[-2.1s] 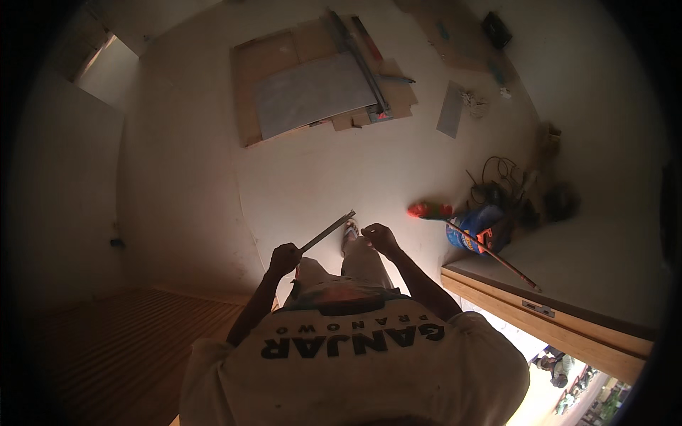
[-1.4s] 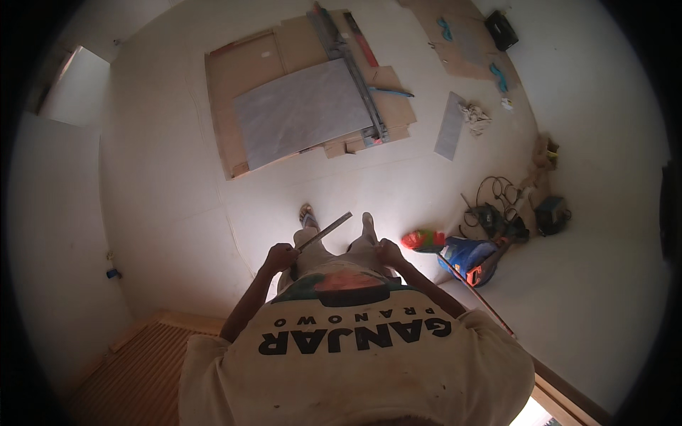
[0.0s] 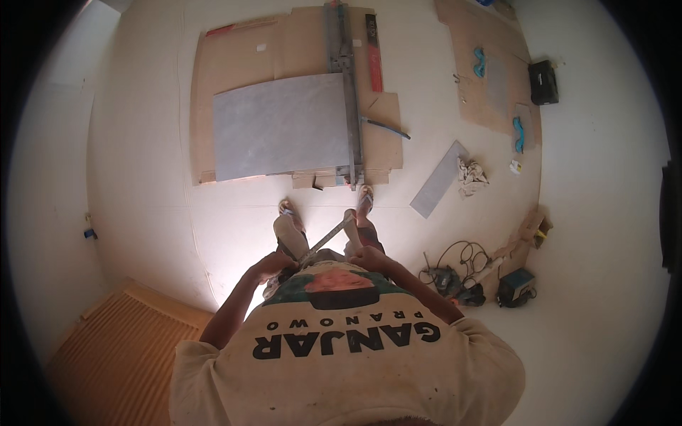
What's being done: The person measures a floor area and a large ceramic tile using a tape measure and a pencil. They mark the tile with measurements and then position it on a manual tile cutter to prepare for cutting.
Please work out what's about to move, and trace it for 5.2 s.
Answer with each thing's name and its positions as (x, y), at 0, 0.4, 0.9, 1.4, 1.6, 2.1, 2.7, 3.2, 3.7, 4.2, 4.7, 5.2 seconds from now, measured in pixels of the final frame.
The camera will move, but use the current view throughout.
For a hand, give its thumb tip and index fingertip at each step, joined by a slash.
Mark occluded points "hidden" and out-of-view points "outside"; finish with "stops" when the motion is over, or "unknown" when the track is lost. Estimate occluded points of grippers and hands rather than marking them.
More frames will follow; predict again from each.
tape measure: (292, 266) (329, 273) (336, 248) (340, 244) (337, 242) (283, 211) (226, 187) (220, 180) stops
pencil: (374, 101) (374, 101) (371, 102) (377, 101) (373, 120) (317, 172) (254, 167) (253, 170) (260, 171) stops
left hand: (298, 266)/(297, 269) (332, 265)/(335, 270) (310, 212)/(313, 216) (315, 208)/(317, 212) (336, 230)/(338, 234) (285, 208)/(287, 212) (229, 187)/(228, 188) (223, 181)/(221, 181) stops
right hand: (351, 260)/(356, 264) (368, 206)/(369, 206) (372, 105)/(379, 106) (382, 107)/(383, 108) (379, 128)/(381, 126) (339, 198)/(340, 193) (264, 176)/(266, 173) (266, 173)/(266, 173) (277, 172)/(277, 173) stops

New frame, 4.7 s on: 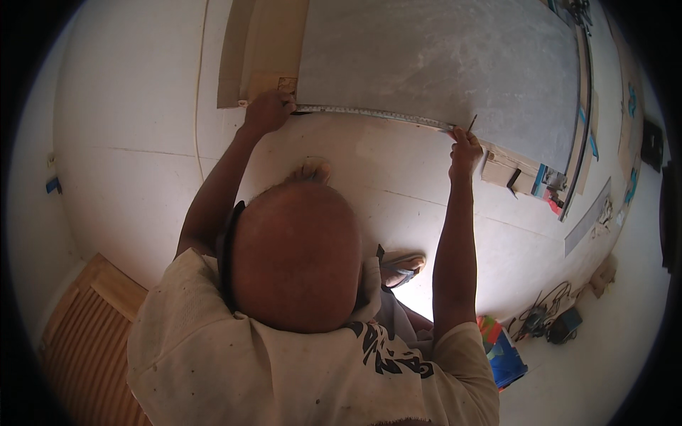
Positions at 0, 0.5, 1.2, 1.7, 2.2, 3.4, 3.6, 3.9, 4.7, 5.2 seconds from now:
pencil: (471, 126) (457, 119) (455, 119) (464, 123) (459, 140) (455, 138) (454, 139) (452, 139) (450, 136) (448, 133)
right hand: (458, 128)/(453, 130) (454, 130)/(452, 131) (453, 128)/(451, 130) (460, 135)/(455, 136) (461, 151)/(461, 140) (456, 144)/(456, 139) (454, 145)/(455, 139) (453, 145)/(454, 141) (451, 141)/(450, 138) (450, 136)/(449, 132)

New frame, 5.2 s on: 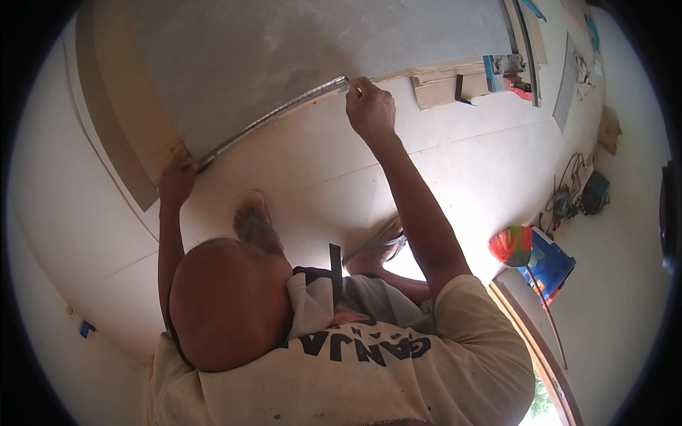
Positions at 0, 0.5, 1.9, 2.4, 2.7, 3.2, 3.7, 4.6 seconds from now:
pencil: (353, 87) (356, 91) (368, 84) (356, 96) hidden hidden hidden hidden
right hand: (355, 90)/(354, 86) (357, 94)/(353, 88) (372, 95)/(374, 84) (349, 91)/(355, 79) (349, 87)/(349, 79) (352, 86)/(349, 84) (352, 92)/(353, 88) (352, 86)/(351, 83)

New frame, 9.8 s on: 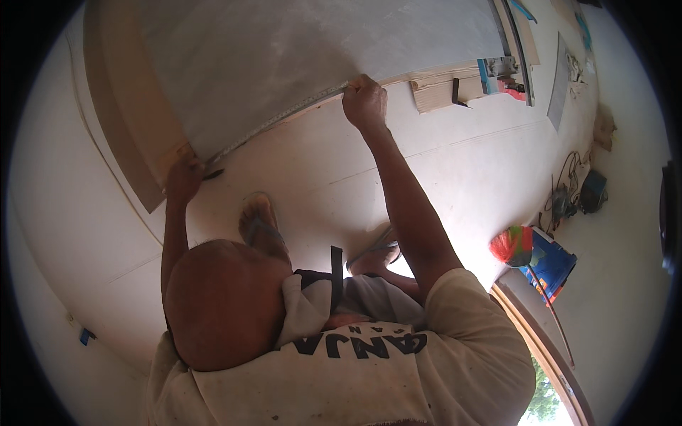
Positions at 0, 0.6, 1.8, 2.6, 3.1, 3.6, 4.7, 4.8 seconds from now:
right hand: (355, 89)/(353, 91) (352, 81)/(354, 82) (377, 64)/(376, 61) (355, 92)/(358, 87) (357, 90)/(356, 89) (356, 88)/(356, 88) (356, 81)/(358, 76) (364, 89)/(368, 83)

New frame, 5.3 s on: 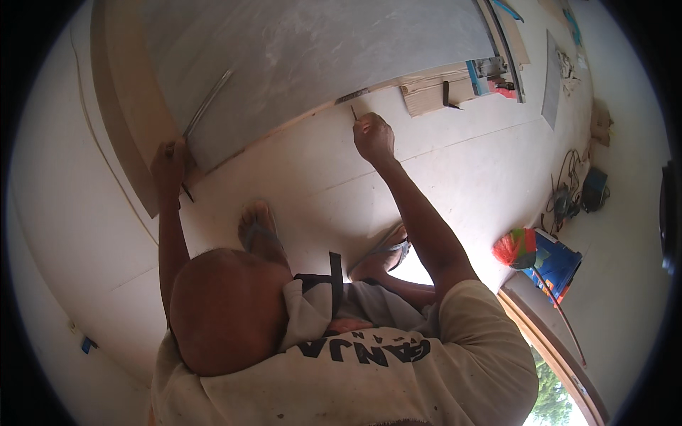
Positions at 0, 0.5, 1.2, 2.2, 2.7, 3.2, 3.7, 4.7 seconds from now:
pencil: (355, 115) (351, 99) (346, 98) (351, 100) (348, 96) (348, 96) (351, 101) (354, 101)
left hand: (181, 142)/(174, 146) (302, 113)/(292, 84) (329, 105)/(324, 73) (329, 105)/(323, 72) (329, 105)/(322, 71) (329, 104)/(324, 70) stops
right hand: (358, 122)/(361, 119) (352, 102)/(354, 99) (345, 107)/(346, 105) (348, 110)/(349, 105) (345, 108)/(345, 104) (343, 104)/(343, 103) (342, 102)/(341, 103) (339, 97)/(338, 96)

